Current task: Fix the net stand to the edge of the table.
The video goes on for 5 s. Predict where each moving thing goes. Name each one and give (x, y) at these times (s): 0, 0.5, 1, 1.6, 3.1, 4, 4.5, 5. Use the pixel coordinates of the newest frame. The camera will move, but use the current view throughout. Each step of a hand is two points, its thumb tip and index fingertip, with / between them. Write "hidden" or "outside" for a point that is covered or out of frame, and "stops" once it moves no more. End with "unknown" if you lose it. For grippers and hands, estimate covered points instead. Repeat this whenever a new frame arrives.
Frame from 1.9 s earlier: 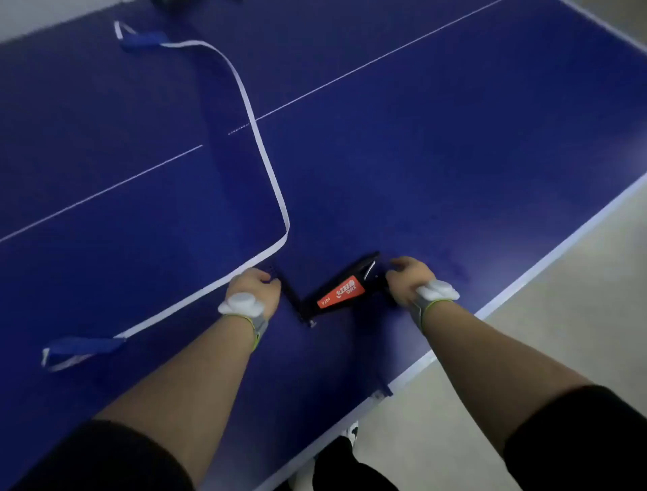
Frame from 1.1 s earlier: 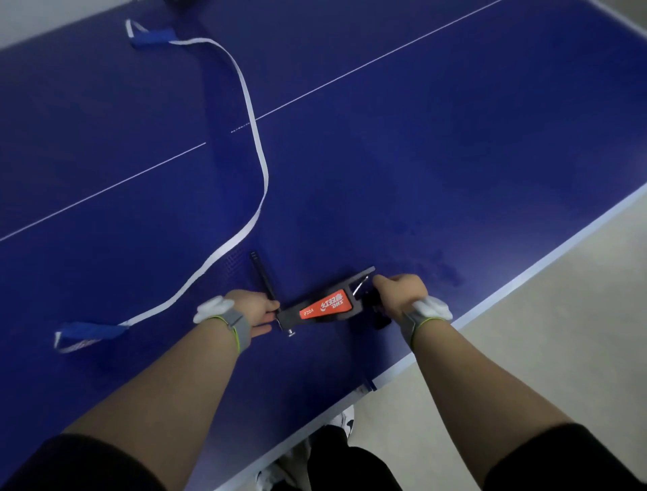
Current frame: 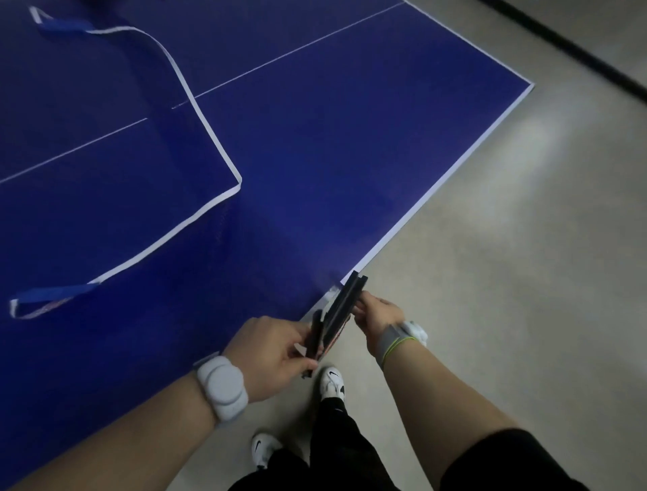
black net stand with red label: (336, 319) (362, 338) (362, 328) (364, 319) (355, 312) (346, 316) (358, 311) (363, 306)
left hand: (319, 363)/(322, 347) (384, 393)/(385, 371) (326, 285)/(323, 277) (345, 264)/(334, 276) (347, 237)/(331, 228) (347, 242)/(331, 224) (350, 245)/(342, 233) (325, 283)/(337, 274)
right hand: (353, 294)/(359, 302) (353, 322)/(344, 330) (352, 307)/(346, 308) (345, 296)/(339, 298) (341, 290)/(325, 313) (345, 309)/(328, 310) (338, 304)/(345, 292) (344, 300)/(349, 290)

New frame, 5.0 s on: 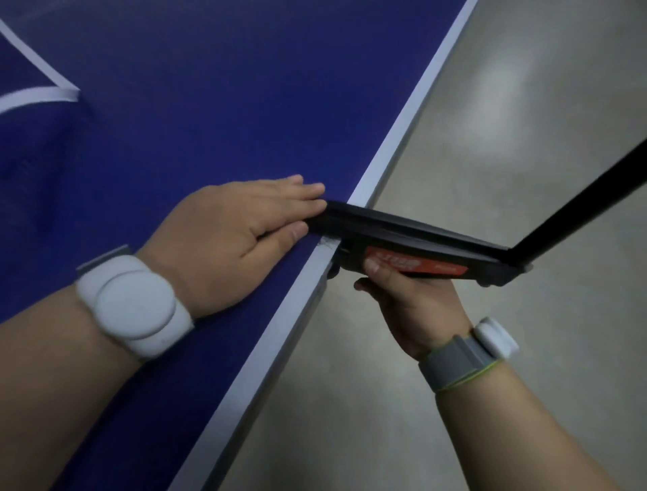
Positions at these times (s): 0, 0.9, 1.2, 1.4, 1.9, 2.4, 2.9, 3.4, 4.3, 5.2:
black net stand with red label: (414, 251) (431, 247) (424, 247) (418, 232) (419, 233) (411, 231) stops
left hand: (299, 218)/(325, 194) (353, 274)/(361, 218) (371, 290)/(359, 235) (344, 265)/(339, 220) (313, 219)/(324, 207) (309, 218)/(314, 206) (310, 220)/(319, 210) (310, 218)/(317, 205) stops
right hand: (363, 256)/(367, 235) (338, 274)/(333, 250) (343, 274)/(326, 253) (335, 268)/(318, 249) (345, 256)/(323, 270) (338, 255)/(317, 252) (348, 244)/(317, 272) (343, 249)/(318, 258) (348, 245)/(321, 262) (343, 256)/(325, 256)

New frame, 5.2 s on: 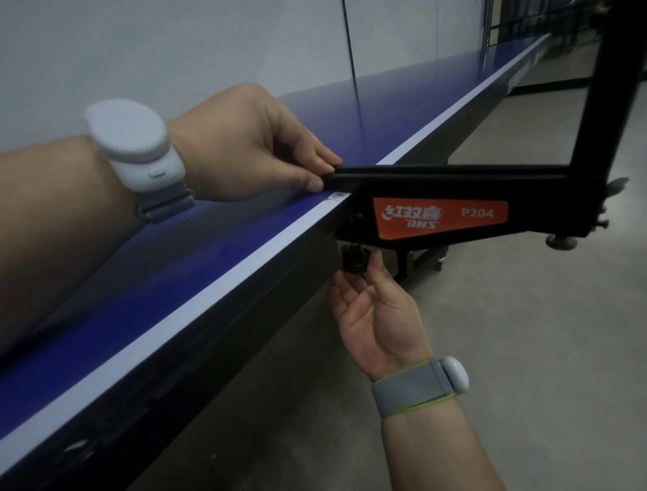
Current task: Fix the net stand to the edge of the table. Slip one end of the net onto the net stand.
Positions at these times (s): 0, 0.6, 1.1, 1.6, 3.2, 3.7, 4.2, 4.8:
blue table tennis net with white band: (87, 144) (87, 144) (87, 144) (87, 144) (87, 144) (87, 144) (91, 137) (32, 92)
left hand: (318, 186)/(324, 173) (316, 185)/(326, 172) (319, 182)/(321, 174) (338, 169)/(354, 158) unknown
right hand: (370, 256)/(348, 254) (367, 262)/(352, 251) (374, 260)/(353, 245) (362, 267)/(346, 248) unknown

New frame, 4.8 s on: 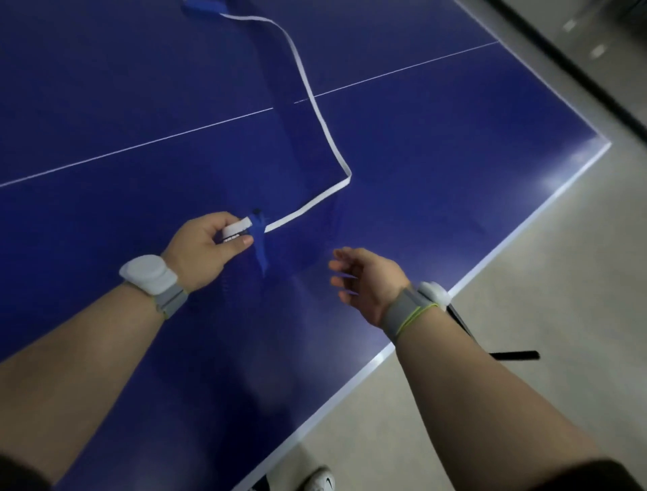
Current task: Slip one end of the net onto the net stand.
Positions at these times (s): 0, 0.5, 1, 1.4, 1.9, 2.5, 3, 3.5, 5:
blue table tennis net with white band: (321, 157) (345, 139) (393, 147) (445, 164) (437, 170) (424, 176) (427, 186) (438, 201) (445, 194)
left hand: (249, 238)/(246, 239) (415, 240)/(424, 239) outside outside (573, 314)/(565, 311) (536, 309)/(539, 306) (520, 311)/(526, 310) (507, 323)/(511, 319) (456, 277)/(459, 280)
right hand: (343, 253)/(332, 258) (425, 259)/(427, 249) (604, 308)/(618, 300) (638, 340)/(645, 335) (570, 347)/(573, 350) (537, 352)/(540, 351) (535, 352)/(540, 348) (537, 357)/(537, 351) (526, 344)/(516, 348)

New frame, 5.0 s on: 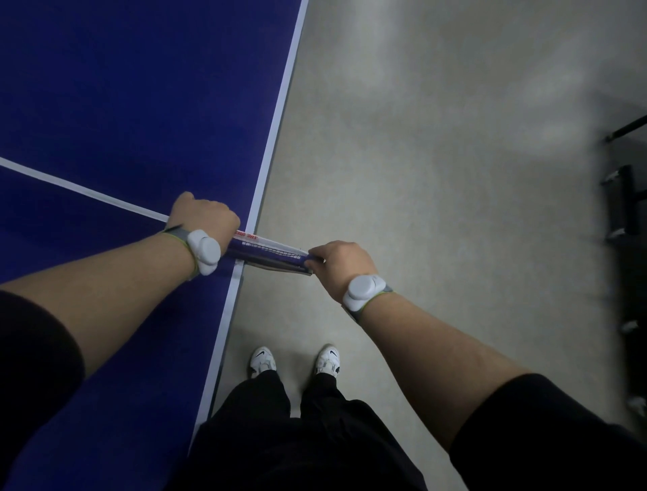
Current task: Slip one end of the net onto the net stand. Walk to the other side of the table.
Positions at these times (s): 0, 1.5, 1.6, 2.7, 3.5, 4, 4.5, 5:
blue table tennis net with white band: (61, 192) outside outside outside stops
left hand: (211, 239)/(216, 241) (201, 258)/(208, 224) (195, 273)/(195, 234) unknown
right hand: (311, 257)/(312, 260) (306, 254)/(308, 242) (292, 250)/(301, 236) unknown

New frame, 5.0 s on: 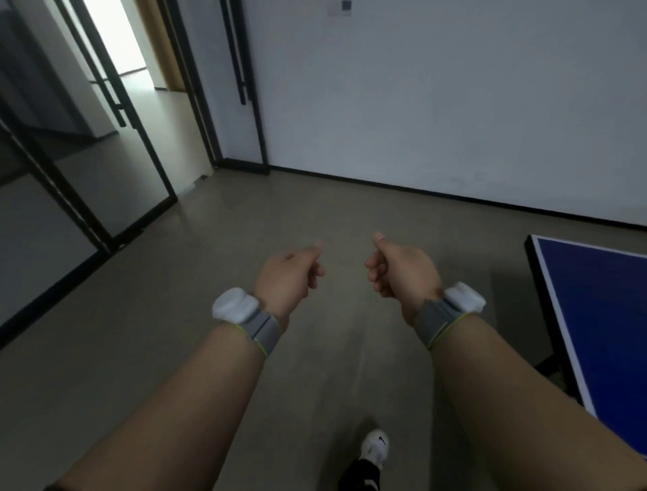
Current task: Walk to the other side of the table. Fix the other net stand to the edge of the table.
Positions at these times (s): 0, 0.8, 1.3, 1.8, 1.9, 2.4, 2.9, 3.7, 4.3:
left hand: (318, 240)/(322, 275) (436, 110)/(437, 124) (507, 85)/(496, 94) (599, 78)/(584, 80) (614, 78)/(600, 80) outside outside outside outside
right hand: (377, 235)/(370, 267) (455, 114)/(447, 129) (517, 98)/(515, 102) (616, 87)/(615, 91) (633, 85)/(631, 89) outside outside outside outside

